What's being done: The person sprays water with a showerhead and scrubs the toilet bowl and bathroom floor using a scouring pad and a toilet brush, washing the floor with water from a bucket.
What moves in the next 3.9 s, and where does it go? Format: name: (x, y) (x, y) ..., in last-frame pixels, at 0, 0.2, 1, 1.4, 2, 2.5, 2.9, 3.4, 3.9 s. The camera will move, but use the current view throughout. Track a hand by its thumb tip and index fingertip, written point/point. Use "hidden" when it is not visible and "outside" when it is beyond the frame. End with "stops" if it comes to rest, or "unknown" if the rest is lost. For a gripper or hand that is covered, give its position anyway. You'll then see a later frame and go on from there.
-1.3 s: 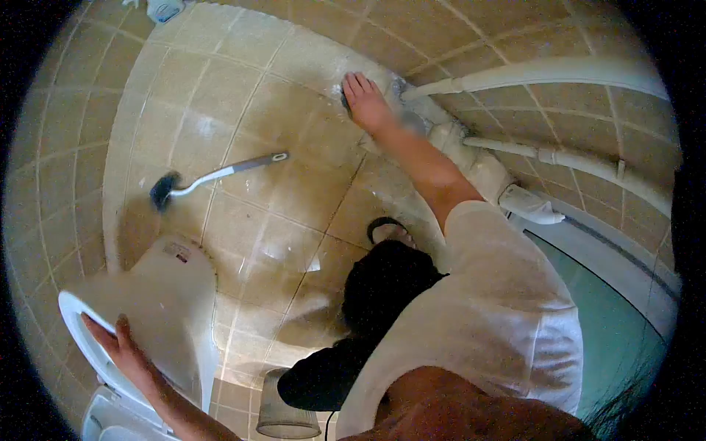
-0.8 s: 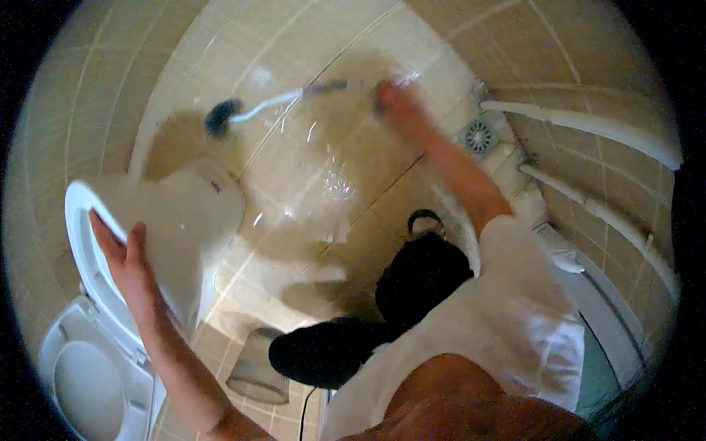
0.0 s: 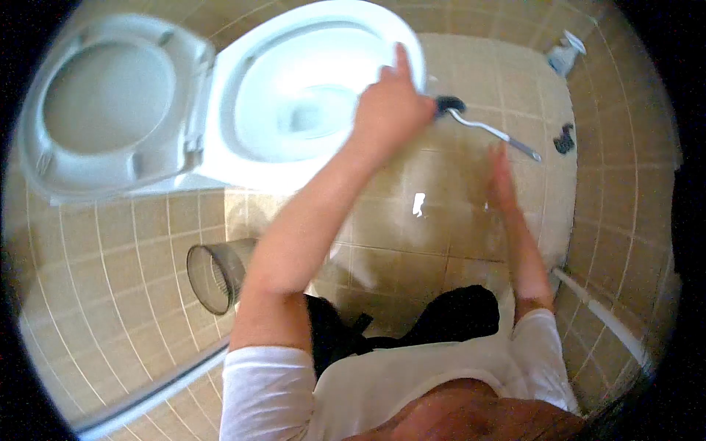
white toilet lid with seat: (113, 106) (113, 106) (113, 106) (113, 106) (113, 106) (113, 106) (113, 106) (113, 106) (159, 61)
left hand: (424, 102)/(392, 52) (424, 128)/(413, 86) (244, 266)/(245, 264) (196, 247)/(205, 244) (220, 255)/(223, 258) (211, 252)/(215, 251) (203, 245)/(210, 243) (140, 203)/(114, 184) (183, 179)/(136, 153)
right hand: (485, 168)/(494, 146) (452, 214)/(452, 209) (327, 258)/(326, 247) (248, 254)/(253, 250) (241, 230)/(253, 233) (225, 226)/(239, 227) (246, 233)/(258, 238) (219, 207)/(228, 199) (153, 183)/(161, 97)

